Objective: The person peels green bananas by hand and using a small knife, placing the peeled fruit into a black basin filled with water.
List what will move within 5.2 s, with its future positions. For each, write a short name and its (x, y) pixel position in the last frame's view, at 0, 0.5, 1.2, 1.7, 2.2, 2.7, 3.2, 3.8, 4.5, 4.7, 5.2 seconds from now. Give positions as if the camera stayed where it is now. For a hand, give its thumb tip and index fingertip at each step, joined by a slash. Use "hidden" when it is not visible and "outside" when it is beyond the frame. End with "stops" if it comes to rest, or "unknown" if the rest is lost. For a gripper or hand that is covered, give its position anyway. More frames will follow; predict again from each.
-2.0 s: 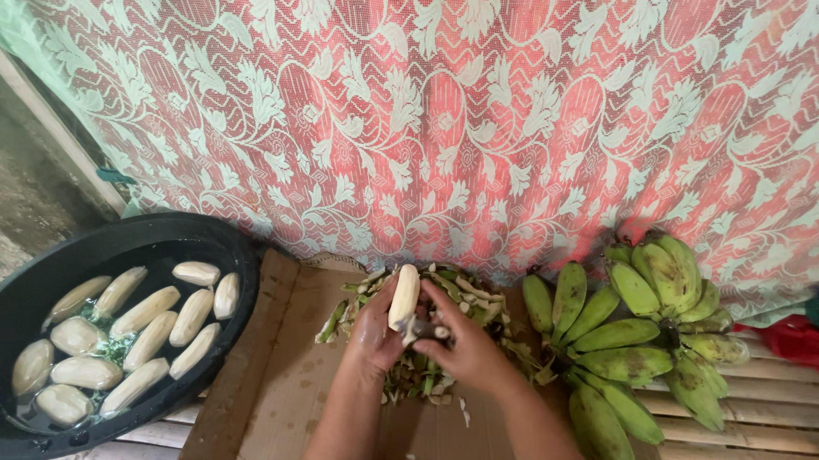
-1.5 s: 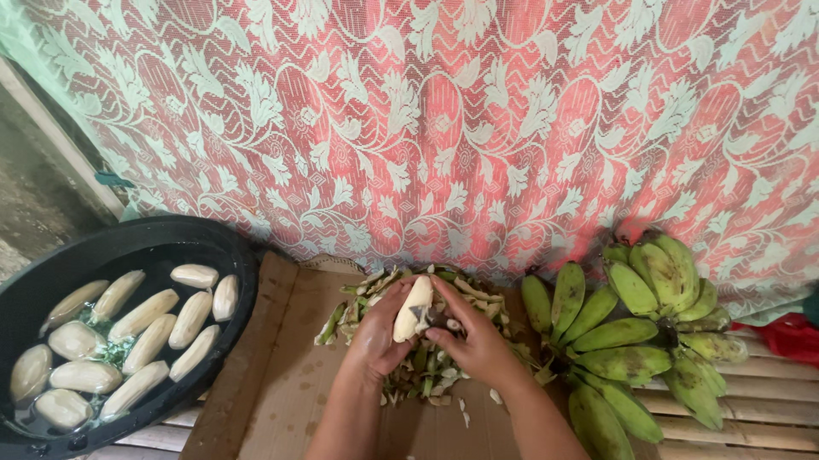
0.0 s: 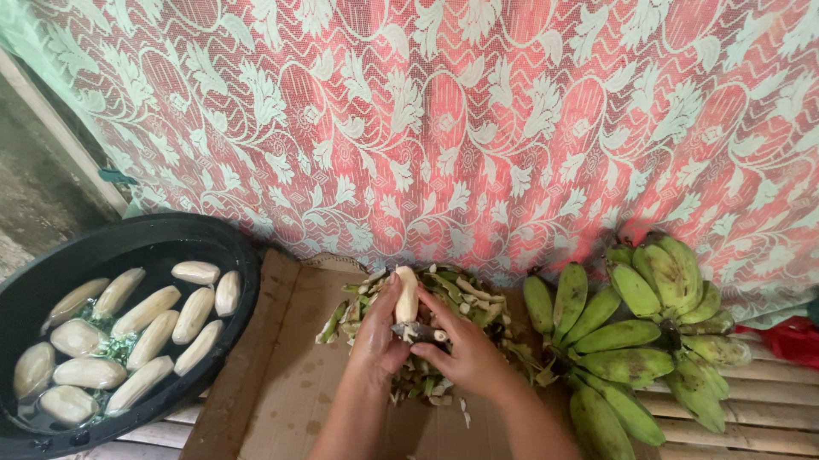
peeled banana: (406, 296) (398, 297) (415, 303) (424, 309) (430, 312) (431, 317) (430, 319) (429, 319) (425, 326) (423, 324) (292, 244)
small yellow-handled knife: (431, 335) (434, 333) (449, 321) (452, 322) (459, 326) (482, 349) (484, 354) (481, 352) (479, 351) (478, 351) (481, 361)
left hand: (392, 278)/(408, 280) (380, 276)/(411, 274) (400, 281)/(427, 283) (414, 284)/(435, 285) (420, 289)/(439, 285) (421, 290)/(442, 292) (424, 295)/(434, 296) (416, 291)/(432, 295) (416, 297)/(428, 303) (416, 298)/(426, 299) (302, 248)/(280, 237)
right hand: (416, 354)/(421, 290) (418, 351)/(424, 287) (428, 333)/(444, 272) (432, 334)/(440, 280) (438, 335)/(446, 281) (460, 309)/(455, 287) (459, 328)/(450, 299) (464, 319)/(449, 300) (456, 319)/(446, 310) (459, 321)/(445, 308) (454, 316)/(451, 307)

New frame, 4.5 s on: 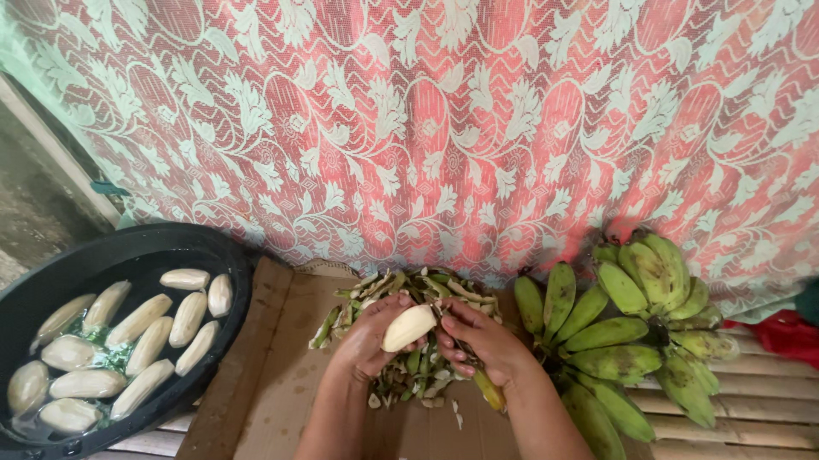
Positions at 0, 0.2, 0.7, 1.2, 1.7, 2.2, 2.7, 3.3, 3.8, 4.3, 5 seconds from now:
peeled banana: (409, 327) (408, 326) (276, 250) (233, 262) (184, 276) stops
short thick banana: (527, 305) (527, 305) (527, 305) (526, 312) (526, 317) (514, 319) (404, 274) (408, 296) (425, 295) (427, 296) (392, 280)
small yellow-handled knife: (467, 351) (465, 351) (470, 361) (509, 339) (559, 318) (554, 317) (486, 328) (461, 348) (466, 342) (479, 340) (481, 349)
left hand: (403, 299)/(416, 305) (404, 300)/(414, 301) (288, 254)/(267, 244) (454, 243)/(458, 217) (515, 298)/(528, 285) (500, 311)/(508, 304) (413, 287)/(393, 269) (420, 311)/(411, 280) (431, 311)/(417, 275) (435, 311)/(424, 278) (377, 277)/(393, 265)
right hand: (444, 320)/(434, 311) (446, 322)/(433, 310) (441, 317)/(439, 309) (499, 284)/(497, 281) (562, 273)/(553, 271) (551, 274)/(541, 270) (464, 296)/(466, 286) (436, 315)/(433, 301) (451, 305)/(447, 296) (473, 295)/(469, 295) (452, 320)/(453, 300)

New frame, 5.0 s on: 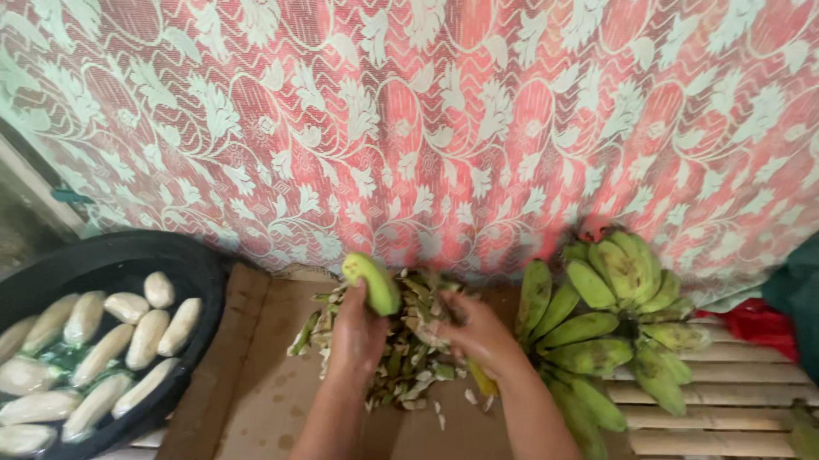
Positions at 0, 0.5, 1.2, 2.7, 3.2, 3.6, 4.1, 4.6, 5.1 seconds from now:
short thick banana: (371, 282) (361, 283) (374, 285) (384, 281) (380, 282) (377, 289) (376, 287) (384, 285) (391, 292)
small yellow-handled knife: (463, 348) (443, 290) (408, 312) (446, 326) (420, 316) (412, 318) (421, 336) (423, 336) (430, 336)
left hand: (357, 280)/(374, 267) (354, 279)/(359, 269) (367, 285)/(386, 274) (375, 287)/(384, 271) (362, 285)/(379, 271) (367, 284)/(381, 280) (367, 282)/(375, 267) (387, 287)/(379, 267) (391, 289)/(390, 274)
right hand: (433, 320)/(435, 300) (442, 303)/(447, 288) (402, 319)/(422, 275) (437, 302)/(442, 275) (409, 321)/(412, 282) (401, 326)/(405, 290) (413, 320)/(406, 293) (414, 315)/(410, 293) (417, 316)/(414, 288)

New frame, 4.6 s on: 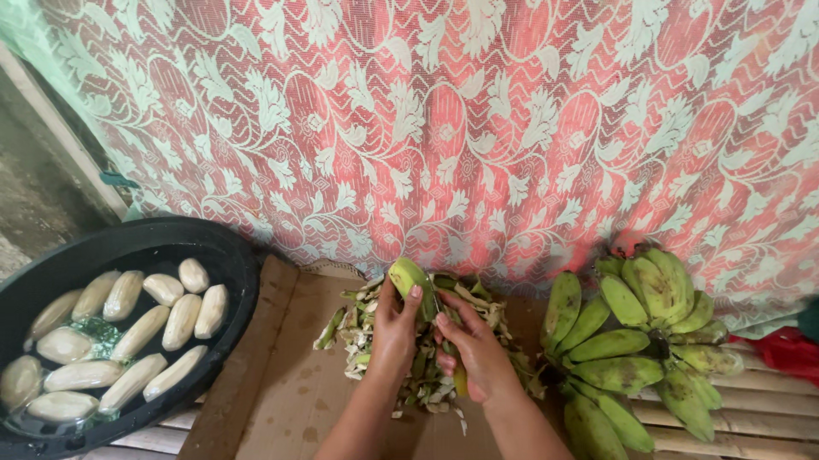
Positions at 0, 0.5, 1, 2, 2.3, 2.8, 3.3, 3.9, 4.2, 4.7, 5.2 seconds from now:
short thick banana: (412, 286) (418, 294) (421, 300) (422, 303) (423, 299) (423, 300) (426, 299) (404, 287) (405, 285) (407, 287) (411, 288)
small yellow-handled knife: (449, 340) (456, 340) (462, 344) (466, 344) (460, 345) (465, 345) (465, 337) (471, 342) (445, 325) (442, 322) (442, 333)
left hand: (416, 288)/(408, 268) (419, 291)/(418, 276) (422, 299)/(416, 279) (424, 305)/(418, 274) (435, 311)/(416, 264) (430, 318)/(416, 264) (444, 314)/(418, 265) (390, 282)/(405, 270) (389, 281)/(407, 271) (402, 288)/(407, 269) (407, 288)/(413, 272)
right hand: (442, 319)/(437, 296) (445, 320)/(441, 292) (453, 325)/(442, 295) (459, 322)/(446, 296) (453, 317)/(445, 294) (455, 321)/(444, 295) (469, 311)/(451, 292) (458, 317)/(469, 286) (429, 333)/(439, 286) (426, 326)/(433, 287) (437, 332)/(438, 292)

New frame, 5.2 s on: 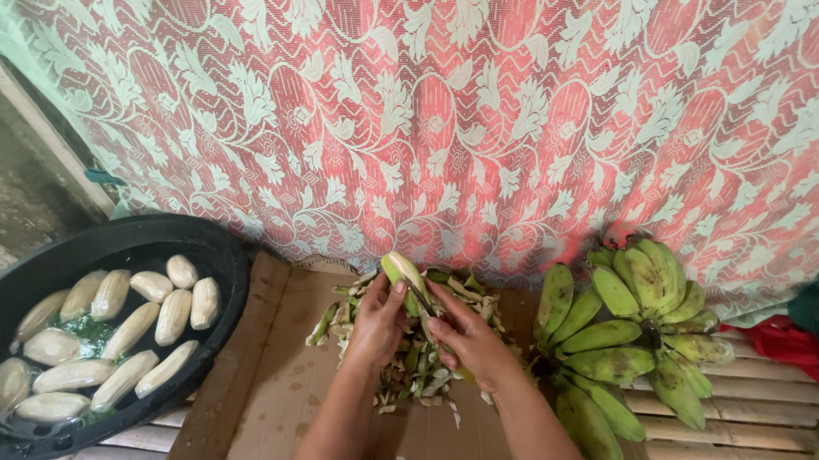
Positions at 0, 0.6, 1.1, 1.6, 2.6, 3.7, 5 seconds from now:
short thick banana: (404, 281) (414, 287) (422, 295) (399, 278) (402, 280) (418, 290) (433, 287)
small yellow-handled knife: (436, 326) (458, 336) (464, 331) (432, 322) (432, 317) (467, 335) (457, 311)
left hand: (401, 281)/(407, 265) (412, 288)/(414, 271) (422, 300)/(411, 276) (381, 277)/(404, 265) (393, 281)/(403, 264) (415, 293)/(412, 272) (435, 306)/(430, 275)
right hand: (431, 325)/(432, 284) (447, 311)/(438, 288) (461, 303)/(448, 282) (419, 322)/(432, 269) (424, 322)/(430, 278) (457, 311)/(444, 291) (440, 316)/(448, 274)

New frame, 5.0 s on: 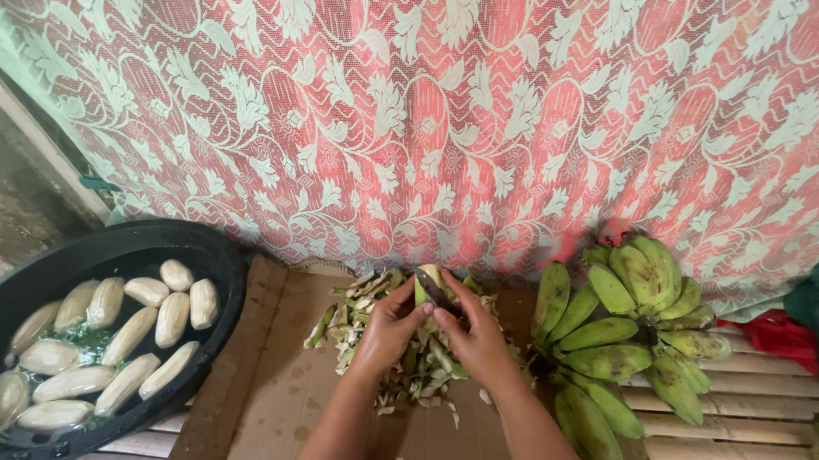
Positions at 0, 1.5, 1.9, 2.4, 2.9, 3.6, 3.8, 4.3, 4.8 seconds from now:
short thick banana: (429, 287) (433, 296) (431, 295) (428, 294) (387, 273) (405, 278) (402, 279) (411, 281) (410, 283)
small yellow-handled knife: (453, 310) (473, 318) (462, 328) (471, 326) (467, 305) (440, 311) (442, 310) (446, 322) (455, 332)
left hand: (431, 306)/(425, 275) (435, 308)/(430, 277) (432, 305)/(428, 276) (423, 303)/(426, 279) (368, 276)/(380, 262) (397, 283)/(405, 272) (396, 283)/(404, 266) (410, 291)/(407, 269) (405, 291)/(409, 267)
right hand: (436, 316)/(444, 274) (471, 294)/(454, 282) (455, 304)/(447, 284) (467, 300)/(453, 290) (457, 307)/(464, 280) (424, 316)/(433, 276) (434, 314)/(433, 283) (437, 313)/(438, 284) (449, 306)/(435, 287)

